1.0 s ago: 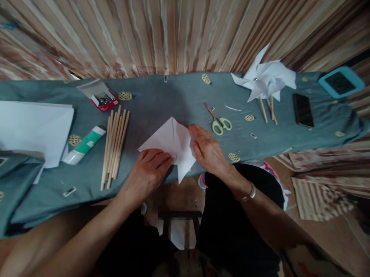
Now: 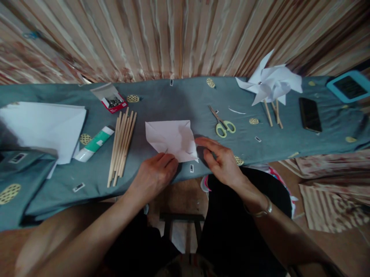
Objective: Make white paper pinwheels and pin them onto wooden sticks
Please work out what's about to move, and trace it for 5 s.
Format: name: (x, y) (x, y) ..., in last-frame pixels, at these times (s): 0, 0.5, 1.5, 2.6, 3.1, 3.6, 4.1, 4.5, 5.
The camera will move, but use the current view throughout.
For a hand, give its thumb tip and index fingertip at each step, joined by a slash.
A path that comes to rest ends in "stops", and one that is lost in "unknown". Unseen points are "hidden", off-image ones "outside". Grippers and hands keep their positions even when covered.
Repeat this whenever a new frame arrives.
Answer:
white paper being folded into a pinwheel: (171, 145) (175, 151) (175, 149) (175, 149) (174, 149) (174, 148) (174, 147) (173, 146) (178, 150)
left hand: (175, 165)/(175, 167) (175, 174)/(178, 171) (175, 173)/(179, 169) (175, 174)/(180, 167) (174, 173)/(179, 168) (174, 172)/(179, 168) (174, 172)/(179, 169) (175, 172)/(179, 169) (171, 170)/(175, 166)
right hand: (203, 152)/(191, 143) (185, 159)/(182, 162) (181, 156)/(180, 159) (180, 157)/(180, 155) (180, 156)/(178, 156) (180, 156)/(176, 153) (180, 160)/(171, 156) (177, 160)/(168, 157) (194, 136)/(188, 126)

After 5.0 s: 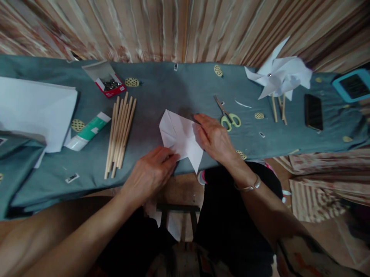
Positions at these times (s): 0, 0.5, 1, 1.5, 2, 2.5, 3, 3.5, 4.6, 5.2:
white paper being folded into a pinwheel: (181, 142) (173, 138) (173, 136) (174, 138) (175, 137) (176, 137) (176, 136) (179, 139) (173, 137) (173, 136)
left hand: (173, 162)/(178, 158) (171, 154)/(174, 149) (177, 161)/(177, 161) (172, 162)/(173, 164) (179, 162)/(185, 151) (179, 164)/(185, 154) (185, 161)/(185, 156) (180, 165)/(182, 163) (174, 167)/(180, 160) (172, 167)/(180, 159)
right hand: (198, 127)/(192, 117) (205, 138)/(195, 132) (206, 144)/(191, 140) (195, 159)/(185, 150) (194, 157)/(185, 147) (203, 161)/(191, 155) (212, 157)/(202, 154) (198, 157)/(195, 157) (181, 141)/(178, 143) (180, 140)/(178, 142)

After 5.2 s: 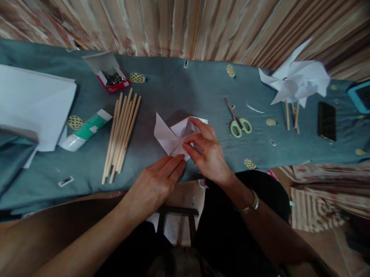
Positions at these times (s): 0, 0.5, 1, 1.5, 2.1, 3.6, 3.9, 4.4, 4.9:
left hand: (177, 174)/(186, 166) (178, 173)/(184, 163) (177, 173)/(185, 163) (177, 171)/(184, 161) (177, 169)/(184, 161) (179, 171)/(183, 159) (157, 159)/(163, 150) (151, 149)/(157, 140) (153, 130)/(161, 124)
right hand: (186, 144)/(184, 146) (185, 143)/(183, 145) (185, 142)/(182, 145) (196, 144)/(194, 144) (197, 154)/(194, 148) (188, 152)/(176, 146) (184, 150)/(175, 139) (187, 151)/(174, 143) (194, 156)/(179, 142)

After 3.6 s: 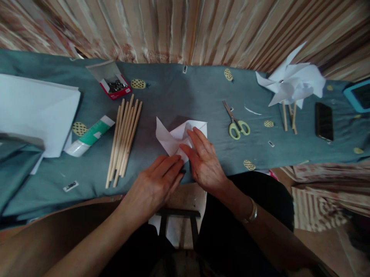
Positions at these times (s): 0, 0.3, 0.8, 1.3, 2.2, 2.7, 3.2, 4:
white paper being folded into a pinwheel: (180, 143) (180, 144) (178, 144) (176, 144) (182, 148) (183, 153) (183, 152) (180, 150)
left hand: (181, 173)/(185, 162) (160, 163)/(166, 154) (154, 153)/(159, 145) (156, 135)/(163, 129) (147, 146)/(151, 132) (186, 196)/(190, 188) (177, 184)/(183, 180) (172, 183)/(177, 180)
right hand: (189, 155)/(178, 149) (185, 153)/(176, 143) (188, 154)/(175, 146) (195, 159)/(180, 145) (204, 133)/(205, 115) (208, 156)/(208, 145) (219, 160)/(210, 154) (198, 167)/(193, 168)

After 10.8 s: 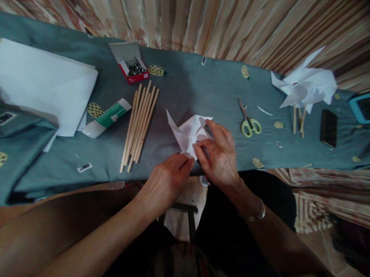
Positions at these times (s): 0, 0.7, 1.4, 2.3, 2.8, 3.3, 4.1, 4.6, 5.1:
white paper being folded into a pinwheel: (190, 138) (189, 137) (189, 137) (188, 139) (189, 136) (195, 139) (197, 134) stops
left hand: (192, 168)/(194, 166) (192, 168)/(195, 168) (192, 168)/(193, 167) (165, 150)/(167, 142) (183, 144)/(175, 133) (187, 139)/(190, 138) (215, 145)/(198, 128) (208, 138)/(199, 129) (208, 140)/(202, 133)
right hand: (196, 145)/(195, 146) (195, 146)/(194, 145) (195, 145)/(190, 140) (193, 165)/(187, 145) (193, 145)/(187, 146) (199, 147)/(190, 147) (193, 164)/(190, 138) (196, 167)/(203, 133) (203, 169)/(208, 137)

